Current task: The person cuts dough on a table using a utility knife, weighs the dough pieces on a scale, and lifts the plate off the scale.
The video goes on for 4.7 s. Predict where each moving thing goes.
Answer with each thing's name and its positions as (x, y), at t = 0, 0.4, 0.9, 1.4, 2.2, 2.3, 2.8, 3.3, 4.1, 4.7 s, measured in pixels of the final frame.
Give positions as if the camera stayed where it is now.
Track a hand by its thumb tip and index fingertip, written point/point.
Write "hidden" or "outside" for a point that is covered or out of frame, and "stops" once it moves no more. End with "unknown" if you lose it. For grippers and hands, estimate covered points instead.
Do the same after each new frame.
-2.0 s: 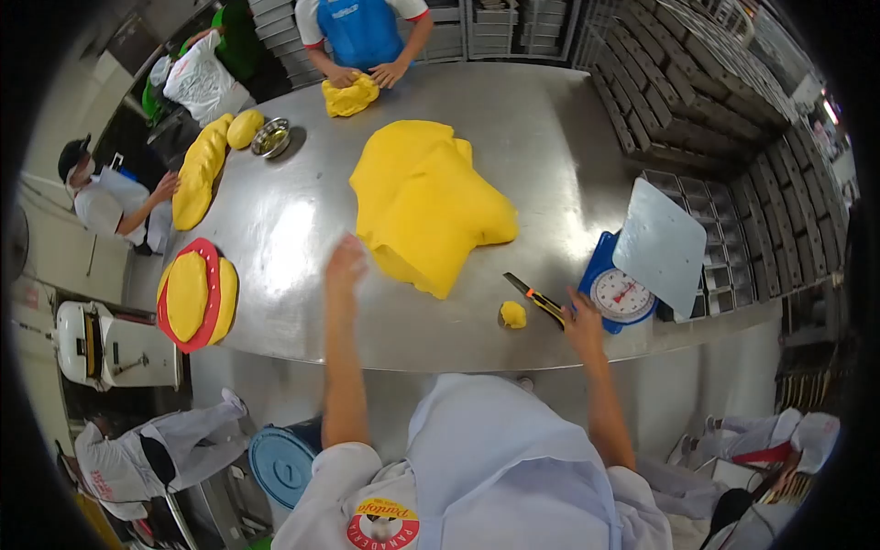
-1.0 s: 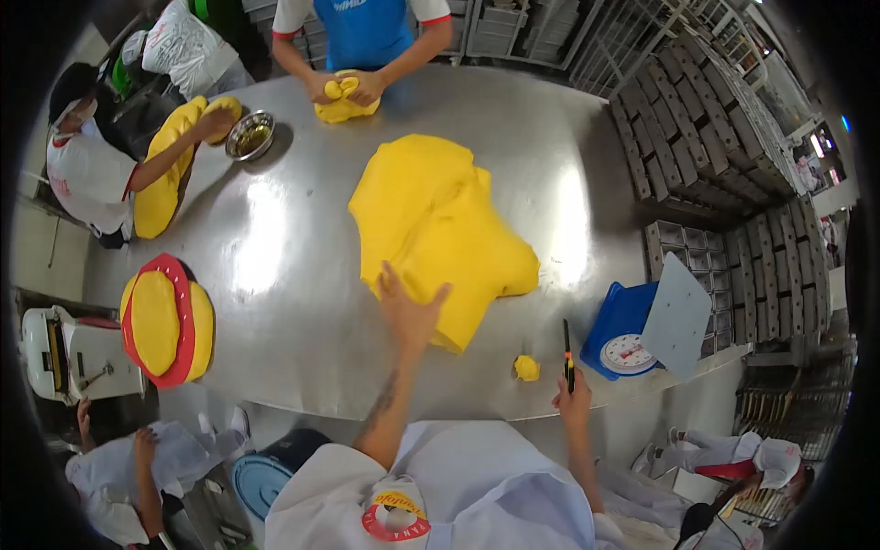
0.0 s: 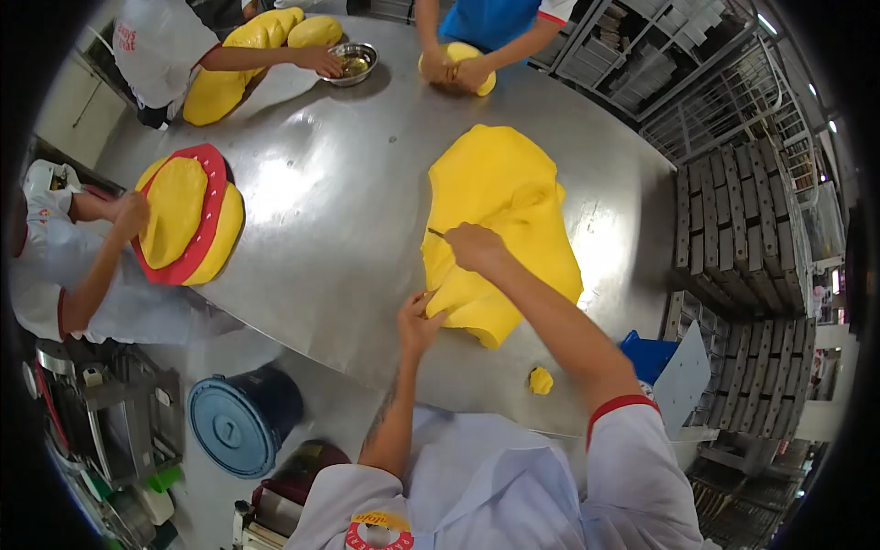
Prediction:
orange and black utility knife: (451, 239) (545, 341) (444, 252) (547, 371) (553, 372) (568, 363) (551, 394) (589, 466) (562, 501) (565, 488)
elongated yellow dough chunk: hidden (473, 295) (470, 315) (476, 311) (454, 348) (459, 349) (450, 366) (679, 407) (693, 375) (693, 375)
left hand: (443, 310)/(434, 289) (453, 260)/(410, 236) (440, 309)/(428, 299) (468, 263)/(428, 234) (410, 368)/(383, 342) (431, 344)/(396, 307) (466, 379)/(461, 350) (680, 417)/(699, 390) (727, 410)/(745, 392) (547, 402)/(552, 380)
right hand: (465, 248)/(452, 238) (557, 355)/(547, 334) (460, 256)/(447, 252) (561, 382)/(551, 363) (565, 387)/(557, 366) (575, 383)/(569, 359) (561, 409)/(553, 391) (579, 475)/(595, 464) (556, 505)/(567, 500) (558, 491)/(570, 485)

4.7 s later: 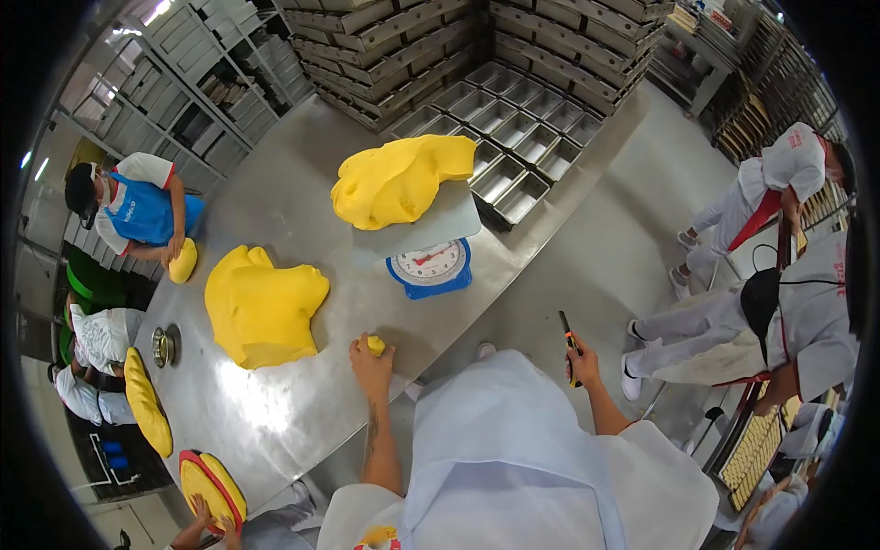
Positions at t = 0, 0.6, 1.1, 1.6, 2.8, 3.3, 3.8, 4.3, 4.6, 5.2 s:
orange and black utility knife: (571, 342) (571, 350) (547, 371) (519, 394) (320, 375) (255, 384) (376, 390) (515, 406) (545, 419) (545, 418)
large yellow dough mass: (264, 308) (264, 308) (264, 308) (264, 308) (261, 311) (241, 330) (245, 314) stops
small yellow dough ball: (375, 345) (337, 171) hidden hidden hidden hidden hidden hidden hidden hidden
small yellow dough wedge: hidden hidden hidden hidden hidden (264, 397) (246, 430) (378, 151) (398, 160) (398, 160)
left hand: (390, 351)/(367, 337) (346, 185)/(331, 165) (293, 305)/(296, 305) (229, 335)/(241, 343) (254, 365)/(257, 360) (260, 398)/(267, 401) (242, 432)/(242, 420) (374, 159)/(375, 151) (396, 134)/(392, 113) (318, 207)/(320, 192)
right hand: (569, 352)/(571, 334) (569, 358)/(573, 341) (557, 391)/(563, 376) (520, 408)/(525, 390) (334, 392)/(321, 375) (270, 382)/(254, 382) (386, 401)/(369, 386) (507, 417)/(515, 397) (538, 429)/(548, 415) (539, 424)/(550, 412)

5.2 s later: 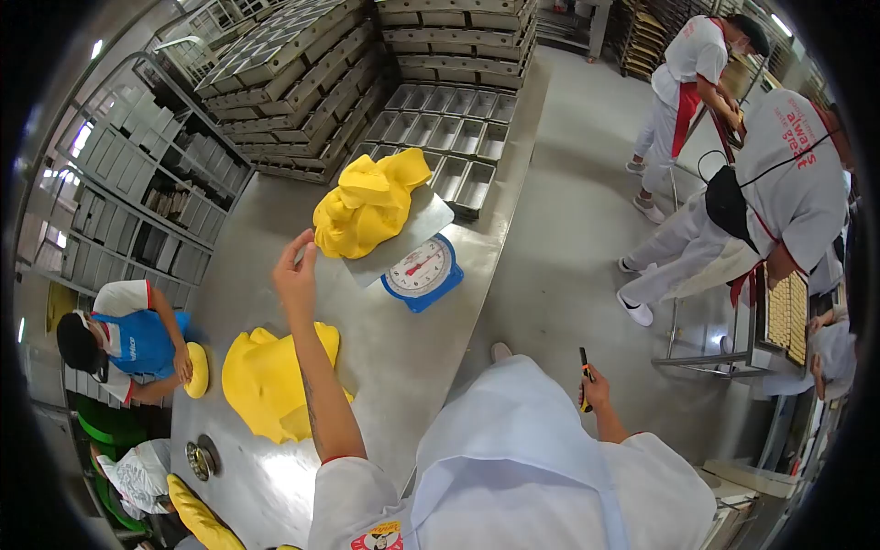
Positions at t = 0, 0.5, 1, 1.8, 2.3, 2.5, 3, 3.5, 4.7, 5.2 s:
orange and black utility knife: (586, 373) (579, 369) (540, 387) (301, 468) (420, 416) (486, 376) (576, 353) (586, 343) (579, 358) (570, 355)
large yellow dough mass: (272, 382) (272, 382) (272, 382) (273, 415) (273, 387) stops
elongated yellow dough chunk: (367, 209) (367, 209) (367, 209) (367, 209) (367, 209) (367, 209) (367, 209) (367, 209) (372, 204) (225, 178)
small yellow dough strip: hidden hidden hidden (312, 472) (329, 523) (259, 431) (327, 172) (341, 189) hidden hidden
left hand: (310, 244)/(306, 232) (309, 272)/(308, 262) (346, 452)/(356, 459) (311, 474)/(318, 472) (313, 522)/(313, 513) (250, 431)/(254, 417) (334, 164)/(317, 175) (319, 166)/(294, 154) (394, 216)/(362, 170) (161, 210)/(158, 208)
right hand: (584, 380)/(588, 364) (575, 374)/(577, 357) (550, 395)/(540, 378) (313, 464)/(298, 466) (437, 418)/(412, 417) (498, 387)/(479, 373) (575, 366)/(575, 346) (585, 355)/(586, 337) (578, 366)/(580, 350) (585, 346)/(588, 332)

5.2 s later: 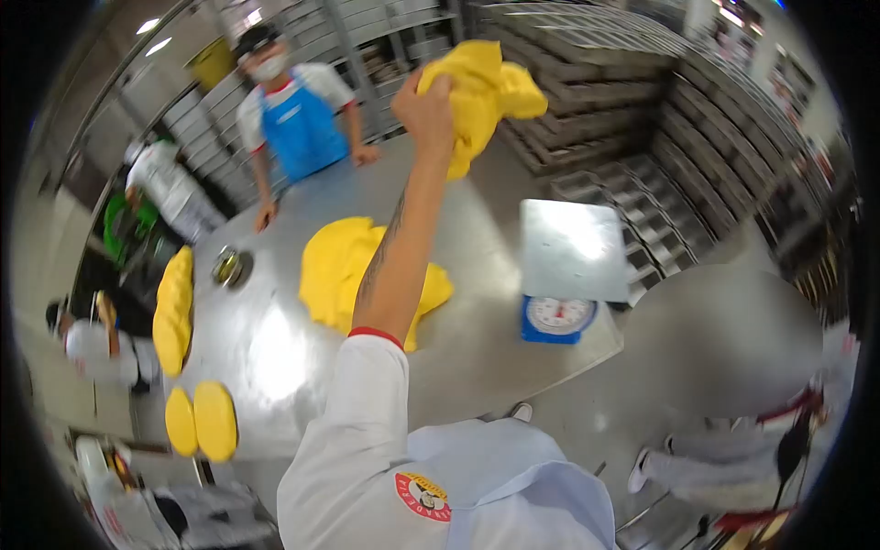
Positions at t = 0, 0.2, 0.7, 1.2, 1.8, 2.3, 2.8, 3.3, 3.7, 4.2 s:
orange and black utility knife: (580, 466) (579, 463) (579, 454) (553, 446) (519, 434) (442, 366) (283, 331) (360, 371) (313, 346) (410, 397)
large yellow dough mass: (351, 275) (351, 275) (351, 275) (373, 284) (350, 289) (326, 323) (335, 320) (356, 319) (369, 306) (369, 306)
elongated yellow dough chunk: (474, 99) (318, 87) (297, 194) stops
left hand: (442, 82)/(435, 76) (275, 88)/(256, 77) (294, 248)/(290, 247) (327, 229)/(311, 227) (303, 293)/(310, 291) (262, 375)/(254, 376) (314, 371)/(298, 367) (308, 386)/(299, 377) (305, 360)/(287, 355) (305, 408)/(291, 401)
right hand: (593, 469)/(604, 461) (600, 452)/(612, 442) (570, 467)/(582, 453) (545, 528)/(562, 519) (516, 454)/(523, 436) (440, 382)/(438, 354) (292, 330)/(291, 329) (377, 380)/(358, 368) (329, 360)/(314, 346) (429, 401)/(407, 393)

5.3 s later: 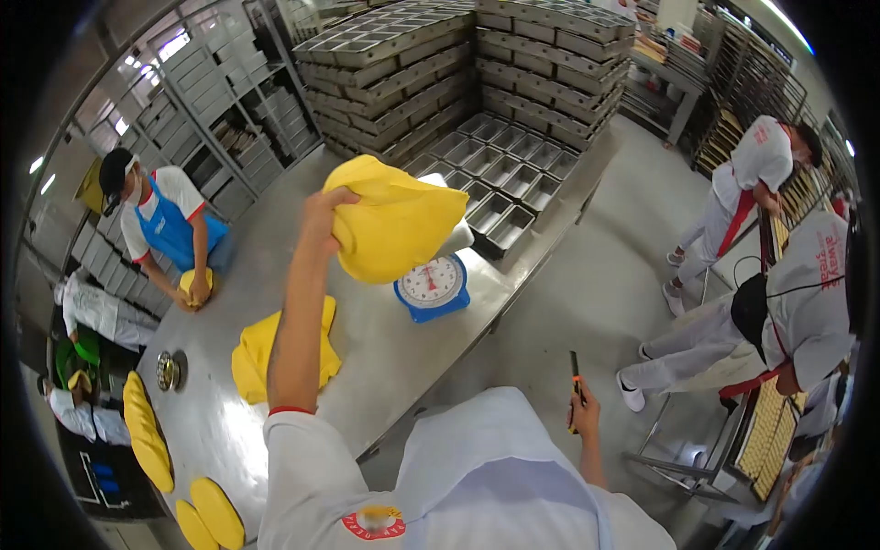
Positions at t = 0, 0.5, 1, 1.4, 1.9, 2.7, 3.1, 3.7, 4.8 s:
orange and black utility knife: (576, 384) (575, 425) (571, 449) (566, 448) (565, 421) (291, 372) (304, 404) (296, 409) (556, 403)
small yellow dough scrap: hidden hidden hidden hidden hidden hidden (312, 412) (312, 434) (394, 210)
left hand: (355, 201)/(356, 188) (371, 207)/(365, 212) (334, 215)/(331, 221) (330, 286)/(332, 288) (344, 407)/(348, 407) (278, 397)/(286, 406) (289, 432)/(292, 430) (294, 456)/(291, 450) (381, 219)/(393, 176)
right hand: (574, 395)/(577, 378) (573, 436)/(582, 421) (565, 451)/(577, 439) (559, 453)/(570, 440) (561, 429)/(567, 414) (310, 382)/(288, 373) (322, 401)/(303, 403) (317, 406)/(298, 405) (552, 413)/(558, 396)

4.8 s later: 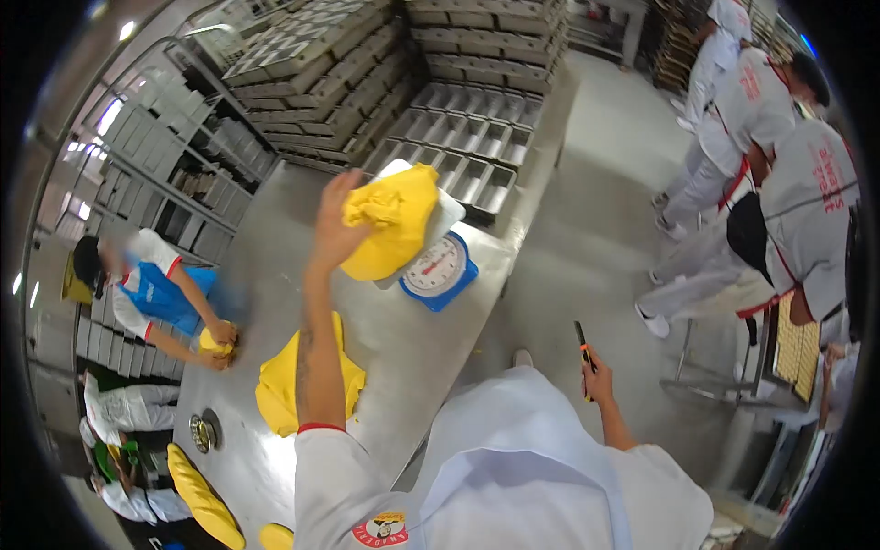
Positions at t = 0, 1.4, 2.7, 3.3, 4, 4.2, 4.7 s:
orange and black utility knife: (586, 353) (364, 369) (445, 371) (599, 378) (578, 363) (582, 374) (583, 377)
broad yellow dough chunk: (392, 231) (392, 231) (392, 231) (392, 231) (392, 231) (392, 231) (377, 213)
small yellow dough lump: hidden hidden (300, 316) (379, 212) (379, 212) (379, 212) hidden
left hand: (360, 223)/(360, 176) (303, 417)/(314, 429) (286, 349)/(276, 326) (299, 215)/(295, 195) (318, 233)/(310, 213) (383, 231)/(346, 188) (386, 208)/(368, 189)
right hand: (584, 364)/(586, 346) (384, 372)/(358, 367) (450, 391)/(432, 378) (597, 387)/(600, 370) (576, 369)/(580, 352) (578, 376)/(581, 360) (582, 383)/(584, 370)

